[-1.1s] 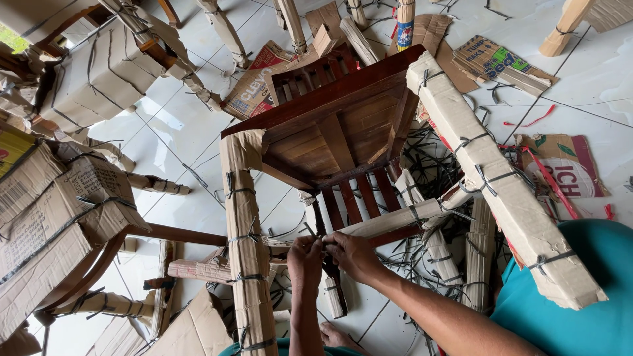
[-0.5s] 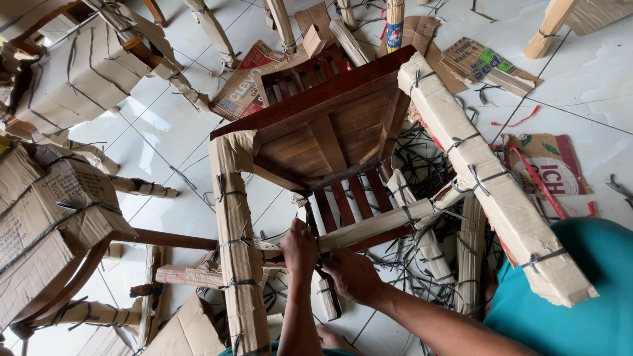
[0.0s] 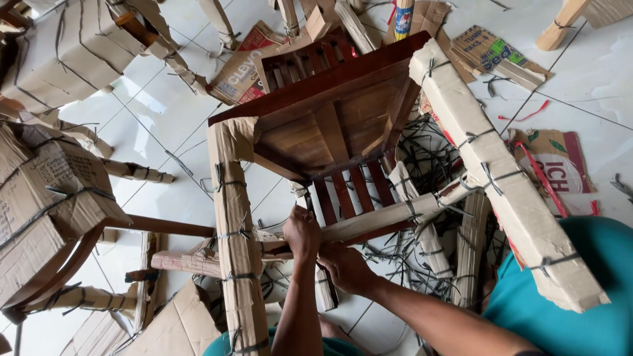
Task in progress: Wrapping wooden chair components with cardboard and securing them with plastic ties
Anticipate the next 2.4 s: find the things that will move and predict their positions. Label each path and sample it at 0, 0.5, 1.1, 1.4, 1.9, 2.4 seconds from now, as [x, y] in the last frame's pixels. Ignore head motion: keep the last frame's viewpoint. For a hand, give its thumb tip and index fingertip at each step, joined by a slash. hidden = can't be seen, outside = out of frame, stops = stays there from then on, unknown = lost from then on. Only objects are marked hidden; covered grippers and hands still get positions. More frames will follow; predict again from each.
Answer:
black plastic tie: [318, 249] [324, 235] [313, 237] [315, 235] [314, 240] [317, 244]
left hand: [306, 220]/[310, 221] [322, 226]/[322, 225] [313, 236]/[301, 222] [311, 238]/[296, 217] [306, 241]/[311, 236] [310, 238]/[314, 238]
right hand: [323, 259]/[325, 267] [326, 233]/[325, 237] [318, 243]/[313, 232] [320, 243]/[319, 238] [316, 237]/[315, 238] [330, 252]/[328, 251]

